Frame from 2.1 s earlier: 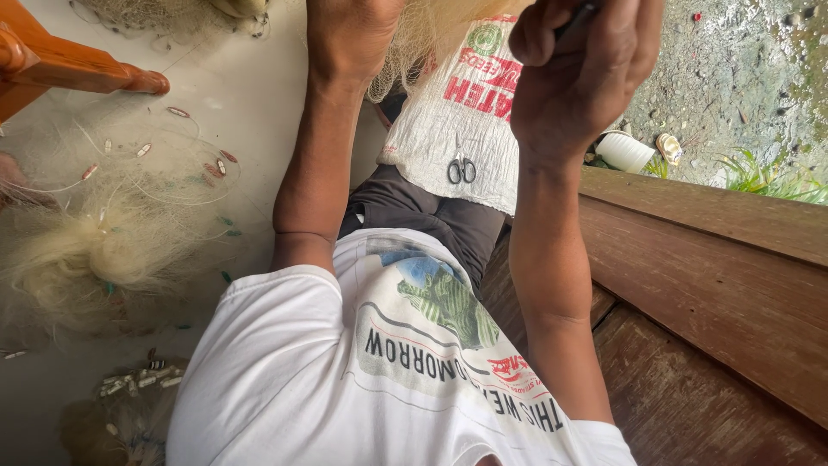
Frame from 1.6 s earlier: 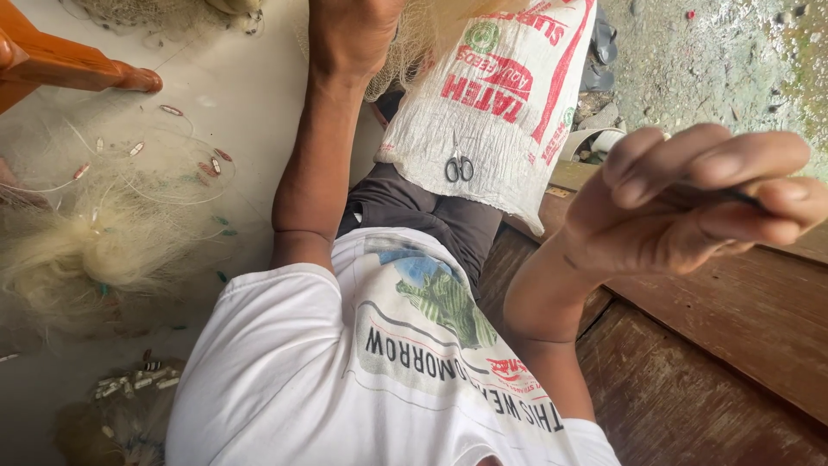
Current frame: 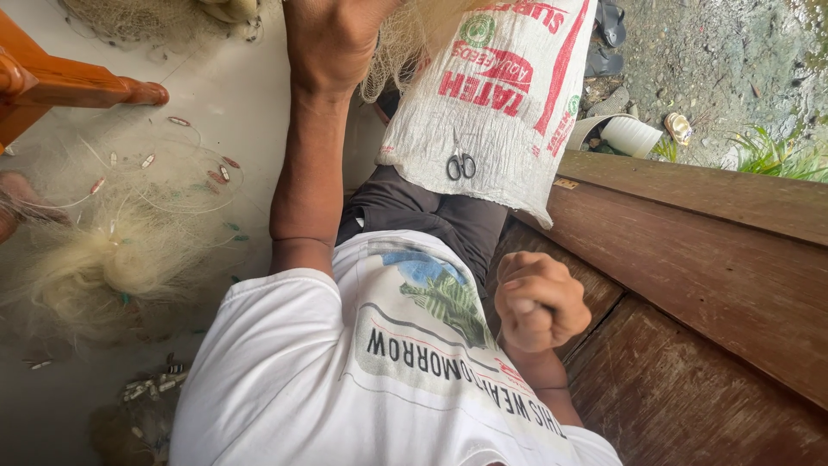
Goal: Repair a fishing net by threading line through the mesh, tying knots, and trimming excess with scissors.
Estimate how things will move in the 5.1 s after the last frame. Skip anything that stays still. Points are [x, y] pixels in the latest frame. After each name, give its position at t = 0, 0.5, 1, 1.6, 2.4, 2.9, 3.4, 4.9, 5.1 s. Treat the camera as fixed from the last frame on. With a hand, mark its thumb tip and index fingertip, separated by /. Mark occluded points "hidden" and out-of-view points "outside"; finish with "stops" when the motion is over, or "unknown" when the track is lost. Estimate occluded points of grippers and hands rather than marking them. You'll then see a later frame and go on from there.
black netting needle: hidden [612, 206] [639, 214] [747, 158] [629, 128] [369, 61] hidden outside [482, 27]
right hand: [522, 297]/[505, 291] [587, 205]/[583, 207] [616, 210]/[612, 212] [721, 158]/[713, 159] [675, 351]/[647, 348] [330, 129]/[312, 43] outside outside [462, 15]/outside

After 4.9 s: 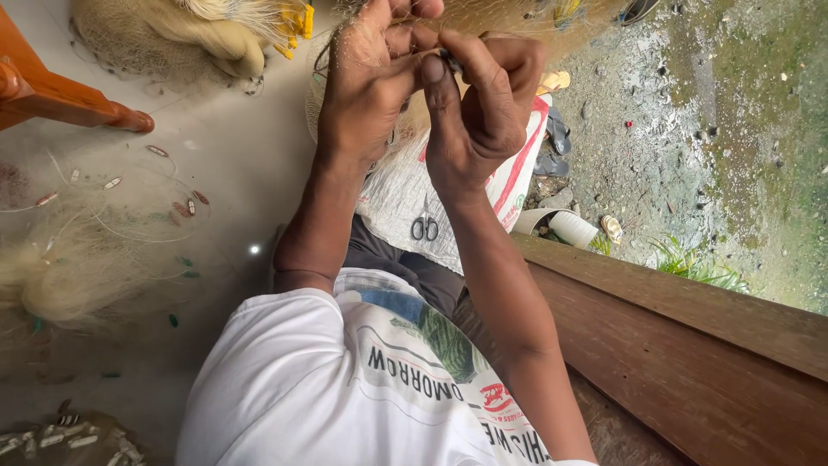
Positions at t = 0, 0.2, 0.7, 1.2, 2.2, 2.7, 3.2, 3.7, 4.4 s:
black netting needle: [449, 61] [461, 98] [457, 80] [454, 65] [449, 74] [446, 73] [463, 62] [584, 135] [490, 212]
pale nylon fishing net: [446, 32] [462, 37] [462, 57] [442, 47] [435, 50] [437, 52] [426, 63] [446, 72] [445, 77]
left hand: [449, 57]/[432, 10] [450, 52]/[430, 14] [441, 43]/[424, 32] [433, 41]/[418, 45] [426, 45]/[413, 62] [428, 50]/[420, 74] [444, 67]/[445, 76] [437, 57]/[432, 66] [422, 50]/[425, 48]
right hand: [435, 59]/[452, 31] [448, 88]/[480, 66] [537, 147]/[512, 136] [453, 77]/[451, 56] [449, 85]/[459, 78] [451, 85]/[452, 83] [454, 65]/[475, 28] [607, 154]/[615, 136] [472, 204]/[470, 201]

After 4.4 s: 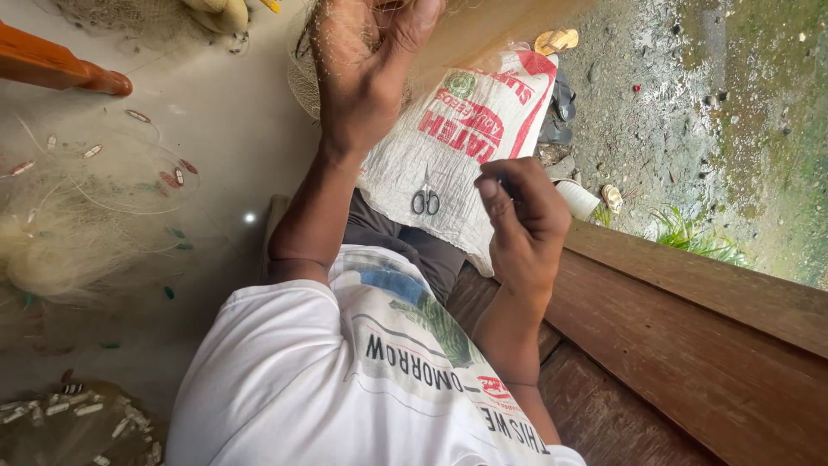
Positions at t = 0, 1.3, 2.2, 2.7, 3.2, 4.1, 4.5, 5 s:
black netting needle: [502, 189] [533, 220] [476, 260] [456, 261] [449, 270] [387, 273] [433, 265] [496, 281]
pale nylon fishing net: [459, 32] [449, 32] [414, 45] [407, 49] [397, 59] [354, 98] [448, 113] [473, 139]
left hand: outside [433, 29]/[428, 27] [464, 69]/[451, 64] [462, 64]/[448, 56] [459, 75]/[447, 71] [431, 121]/[420, 115] [465, 72]/[451, 60] [484, 100]/[448, 113]
right hand: [483, 181]/[480, 177] [504, 208]/[510, 200] [447, 255]/[449, 244] [435, 257]/[439, 243] [437, 260]/[434, 255] [384, 253]/[371, 256] [421, 251]/[418, 249] [484, 267]/[478, 262]

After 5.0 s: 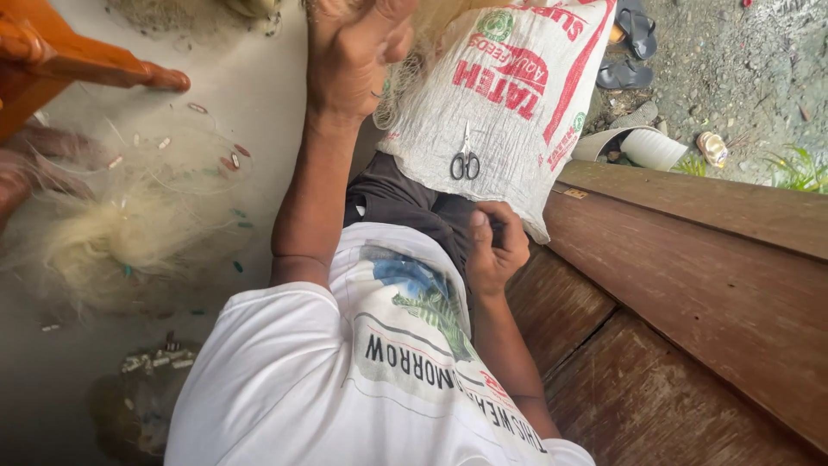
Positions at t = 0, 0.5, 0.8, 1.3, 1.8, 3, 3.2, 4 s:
black netting needle: [495, 229] [461, 118] outside outside outside outside outside outside
pale nylon fishing net: [417, 45] outside outside outside outside outside outside outside
left hand: outside/[379, 15] outside outside outside outside outside outside outside
right hand: [479, 214]/[475, 209] [437, 184]/[430, 177] outside outside outside outside outside outside

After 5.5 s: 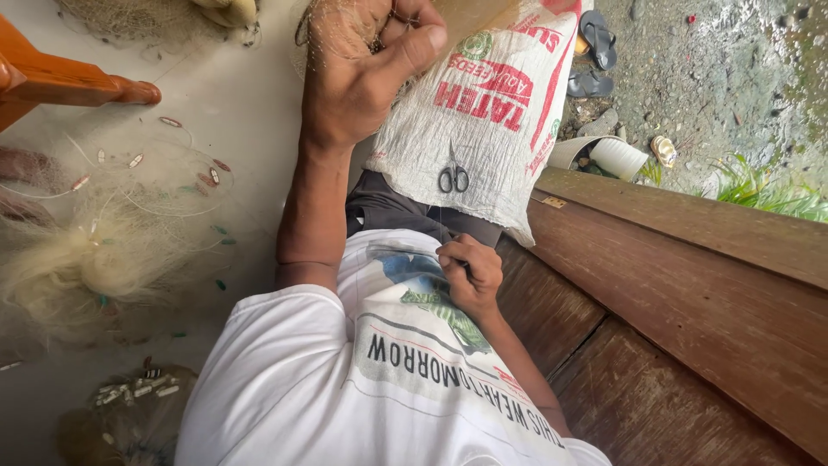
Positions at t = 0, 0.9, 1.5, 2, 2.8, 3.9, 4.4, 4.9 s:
black netting needle: [463, 264] [491, 247] [469, 245] [523, 205] [539, 31] hidden [410, 175] [499, 66]
pale nylon fishing net: [433, 26] [413, 37] [451, 34] [448, 50] [378, 76] [467, 50] [474, 20] [480, 17]
left hand: [438, 30]/[431, 40] [396, 25]/[394, 55] [453, 32]/[444, 42] [460, 59]/[455, 72] [461, 77]/[454, 91] [442, 60]/[445, 62] [432, 42]/[431, 34] [451, 42]/[451, 37]
right hand: [446, 252]/[440, 256] [471, 237]/[468, 237] [460, 246]/[449, 237] [518, 211]/[513, 191] [531, 19]/[530, 38] [401, 297]/[394, 281] [423, 162]/[411, 139] [507, 81]/[520, 21]

